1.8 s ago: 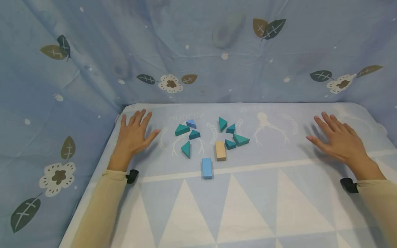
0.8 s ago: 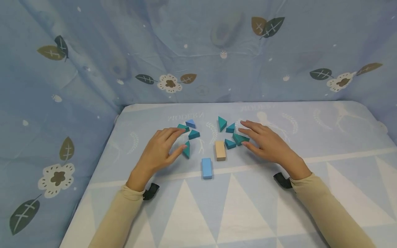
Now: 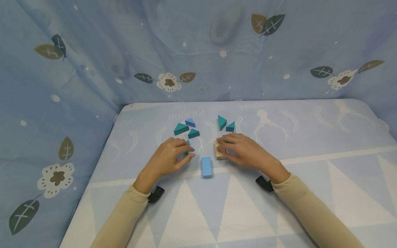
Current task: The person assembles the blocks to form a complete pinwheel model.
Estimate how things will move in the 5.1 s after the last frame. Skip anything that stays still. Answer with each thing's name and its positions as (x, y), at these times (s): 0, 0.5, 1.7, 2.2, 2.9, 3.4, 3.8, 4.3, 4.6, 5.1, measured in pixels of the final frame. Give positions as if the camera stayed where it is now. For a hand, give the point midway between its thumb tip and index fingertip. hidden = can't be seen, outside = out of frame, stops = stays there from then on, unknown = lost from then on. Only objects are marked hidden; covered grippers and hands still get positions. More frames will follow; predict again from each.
left hand: (192, 155) (200, 165) (205, 170) (203, 172) (206, 175) stops

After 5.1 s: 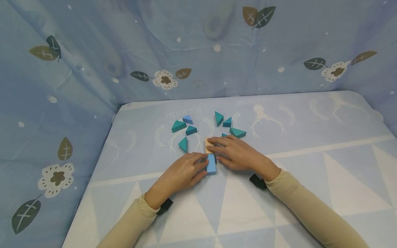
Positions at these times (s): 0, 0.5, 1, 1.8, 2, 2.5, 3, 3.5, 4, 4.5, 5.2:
small teal-blue triangular block: (224, 136) (225, 137) (225, 138) (219, 135) (218, 135) (216, 134) (212, 132) (209, 133) stops
left hand: (206, 168) (207, 167) (211, 161) (211, 166) stops

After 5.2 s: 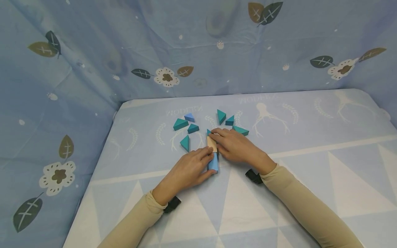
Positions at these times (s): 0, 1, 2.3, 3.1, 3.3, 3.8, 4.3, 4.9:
large teal triangular block: (241, 130) (241, 130) (234, 131) (232, 130) (230, 129) (226, 129) (221, 128) (217, 129)
right hand: (211, 140) (214, 138) (235, 137) (231, 134) (229, 134) (224, 135) (221, 135) (219, 136)

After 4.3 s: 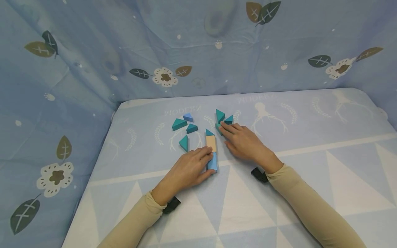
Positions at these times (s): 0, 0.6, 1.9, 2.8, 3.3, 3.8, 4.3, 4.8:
large teal triangular block: (220, 128) (216, 129) (212, 129) (211, 130) (210, 129) (210, 129) (214, 130) (214, 130)
right hand: (220, 135) (217, 136) (214, 137) (213, 138) (212, 138) (211, 139) (220, 126) (219, 121)

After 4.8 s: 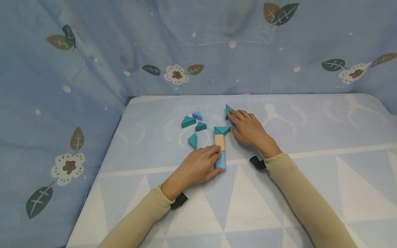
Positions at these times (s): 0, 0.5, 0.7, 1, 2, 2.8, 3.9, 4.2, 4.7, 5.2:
small teal-blue triangular block: (238, 120) (238, 120) (238, 120) (238, 122) (232, 123) (227, 124) (223, 124) stops
right hand: (229, 120) (229, 117) (232, 115) (238, 120) (234, 125) (230, 126) (224, 128) (223, 128) stops

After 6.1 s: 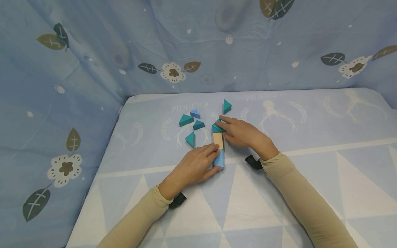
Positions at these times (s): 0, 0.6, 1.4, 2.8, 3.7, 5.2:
large teal triangular block: (227, 106) (227, 106) (224, 106) hidden (216, 111) (212, 116)
right hand: (218, 128) (223, 124) (224, 112) unknown

